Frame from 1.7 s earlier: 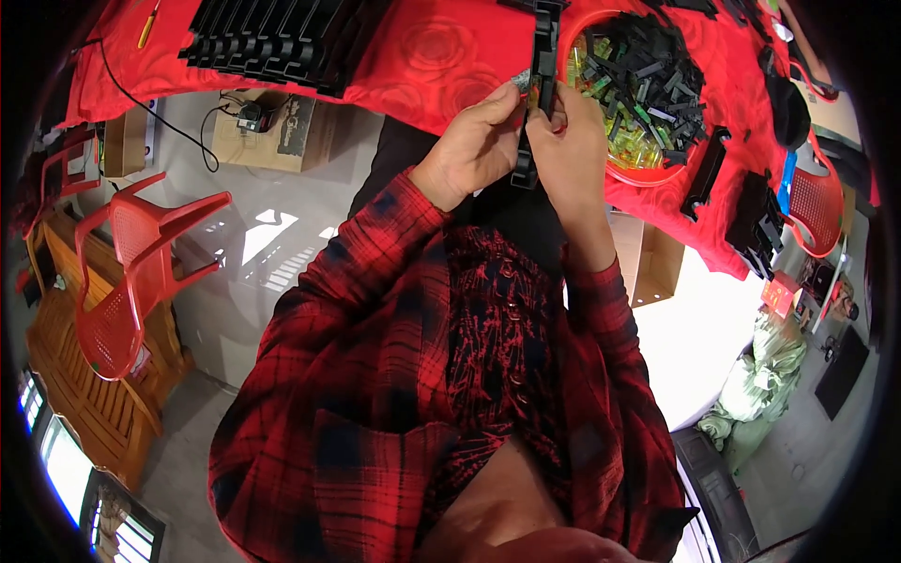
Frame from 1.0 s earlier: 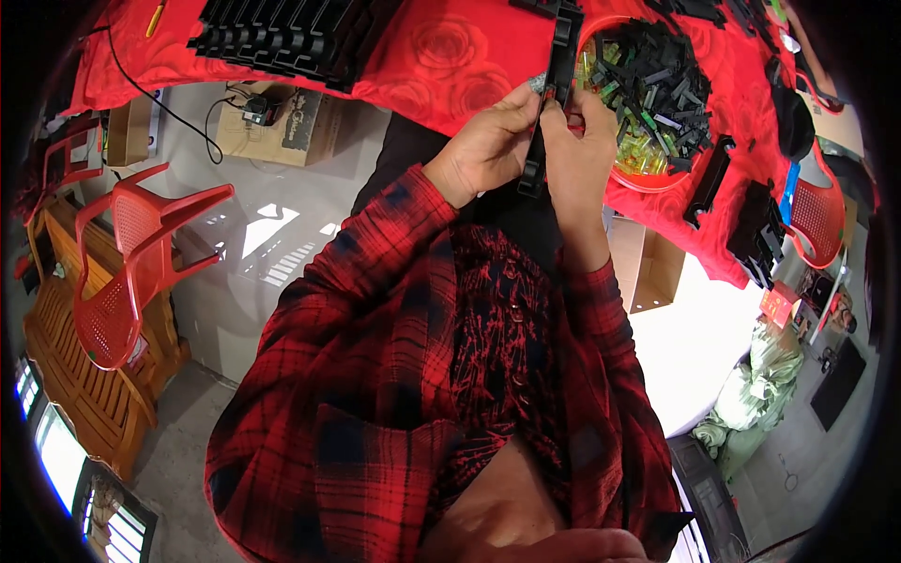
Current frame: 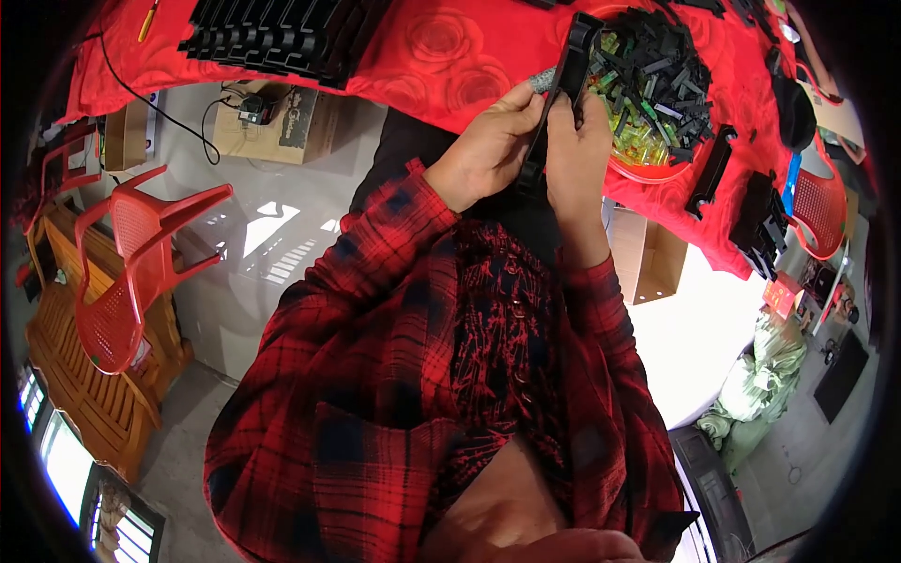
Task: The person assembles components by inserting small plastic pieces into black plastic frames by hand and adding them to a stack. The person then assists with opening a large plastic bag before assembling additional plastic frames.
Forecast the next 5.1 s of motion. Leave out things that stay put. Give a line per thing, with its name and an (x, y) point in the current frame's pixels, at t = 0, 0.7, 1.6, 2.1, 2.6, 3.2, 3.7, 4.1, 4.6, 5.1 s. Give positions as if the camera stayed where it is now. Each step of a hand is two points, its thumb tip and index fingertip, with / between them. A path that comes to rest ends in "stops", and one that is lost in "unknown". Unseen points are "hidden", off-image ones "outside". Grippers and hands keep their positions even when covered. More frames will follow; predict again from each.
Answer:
long black plastic frame: (558, 101) (560, 109) (557, 112) (579, 116) (571, 115) (570, 123) (540, 106) (546, 108) (550, 116) (536, 110)
left hand: (544, 98)/(561, 81) (542, 104)/(561, 90) (540, 109)/(562, 97) (575, 150)/(569, 86) (564, 146)/(556, 87) (538, 119)/(561, 87) (525, 116)/(548, 91) (528, 109)/(547, 79) (529, 106)/(551, 91) (515, 103)/(532, 92)
right hand: (557, 99)/(559, 103) (553, 112)/(554, 109) (545, 127)/(550, 119) (577, 123)/(569, 96) (569, 121)/(565, 99) (573, 119)/(567, 102) (546, 129)/(570, 88) (540, 136)/(570, 82) (547, 115)/(559, 96) (524, 129)/(548, 88)

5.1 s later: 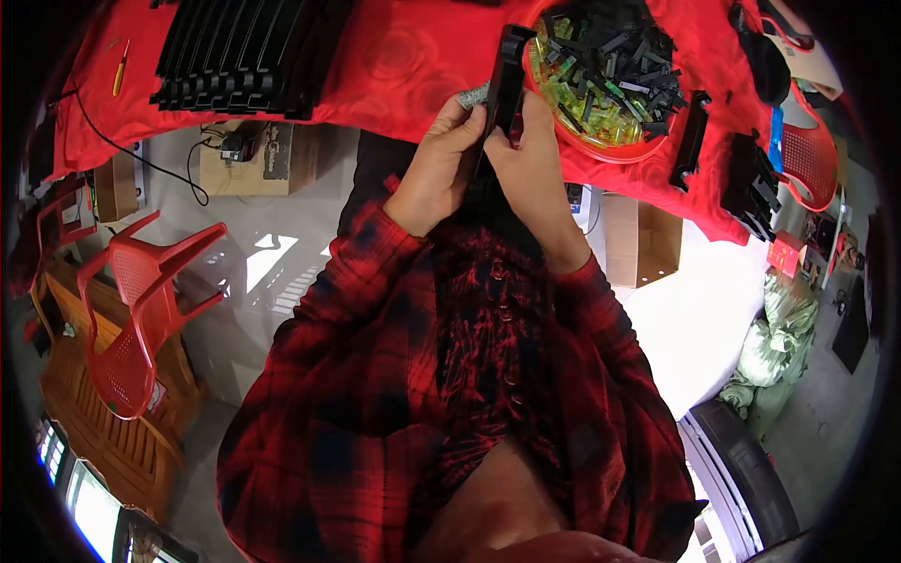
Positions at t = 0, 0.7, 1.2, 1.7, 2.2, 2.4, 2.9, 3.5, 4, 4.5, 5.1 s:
long black plastic frame: (498, 110) (486, 85) (492, 89) (488, 88) (486, 91) (485, 89) (494, 94) (497, 99) (495, 101) (496, 106) (511, 97)
small black plastic strip: hidden hidden (586, 86) (532, 99) (525, 110) (524, 108) (506, 81) (501, 83) (495, 83) (496, 84) hidden
left hand: (476, 106)/(491, 92) (495, 89)/(502, 79) (516, 122)/(513, 82) (501, 87)/(508, 85) (510, 102)/(509, 90) (511, 103)/(506, 88) (451, 59)/(515, 88) (449, 57)/(520, 94) (448, 55)/(521, 93) (469, 69)/(518, 102) (513, 110)/(516, 112)
right hand: (489, 131)/(507, 86) (600, 97)/(608, 81) (592, 96)/(585, 86) (550, 109)/(547, 89) (539, 107)/(534, 88) (538, 107)/(534, 97) (524, 82)/(521, 71) (510, 80)/(512, 77) (501, 82)/(504, 80) (502, 84)/(509, 82) (522, 93)/(524, 88)

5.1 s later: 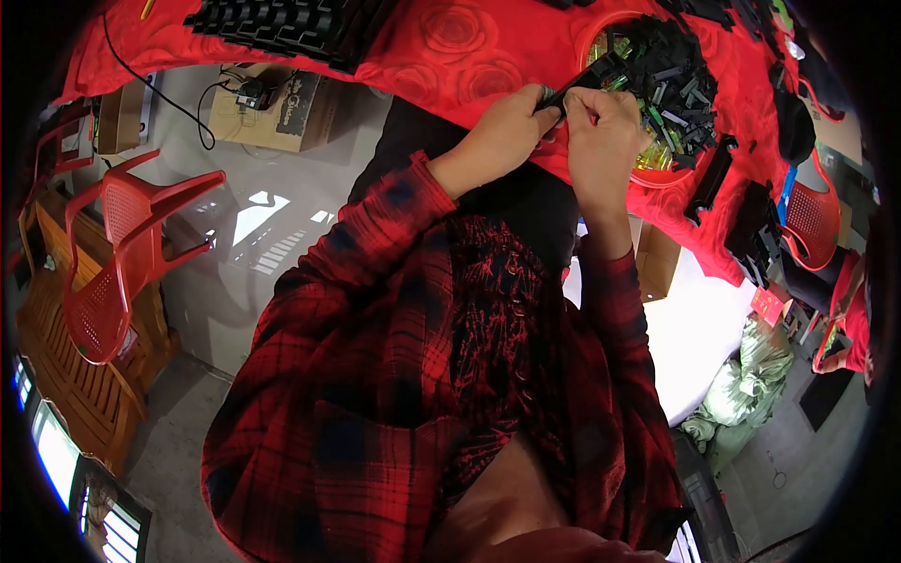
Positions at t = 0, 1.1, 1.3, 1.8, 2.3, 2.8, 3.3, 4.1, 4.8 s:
long black plastic frame: (558, 99) (563, 98) (562, 95) (573, 107) (580, 109) (579, 114) (583, 116) (577, 138) (582, 128)
left hand: (558, 111)/(558, 114) (557, 107)/(547, 106) (552, 102)/(543, 102) (563, 116)/(554, 110) (574, 116)/(568, 119) (574, 124)/(569, 121) (575, 123)/(570, 119) (546, 133)/(584, 130) (580, 131)/(583, 139)
right hand: (571, 97)/(574, 93) (582, 116)/(576, 94) (592, 114)/(587, 91) (615, 92)/(618, 78) (604, 104)/(620, 84) (601, 113)/(620, 93) (600, 119)/(626, 100) (619, 101)/(615, 91) (610, 117)/(622, 94)

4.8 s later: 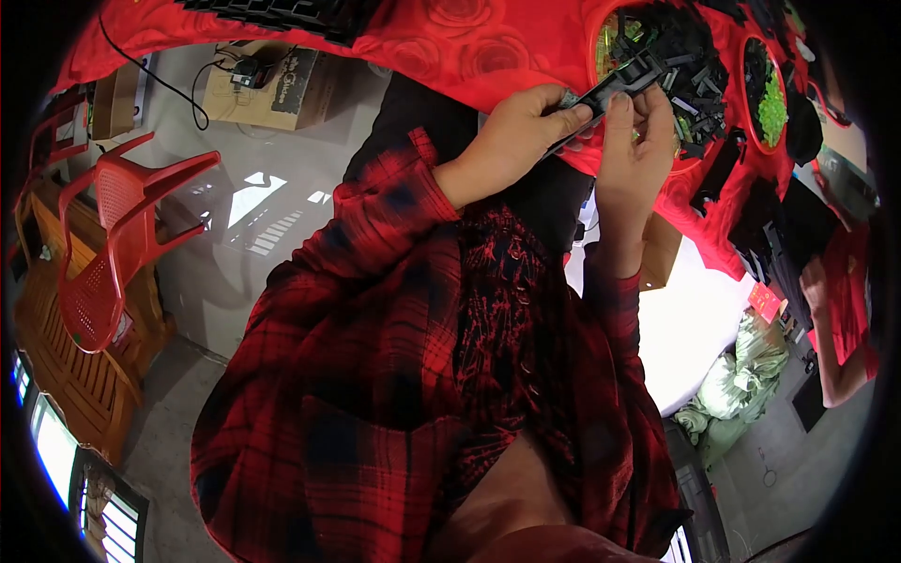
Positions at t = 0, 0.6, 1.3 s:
left hand: (589, 111)/(591, 120) (587, 116)/(581, 125) (563, 132)/(578, 130)
right hand: (621, 98)/(634, 76) (610, 121)/(635, 104) (627, 108)/(624, 96)

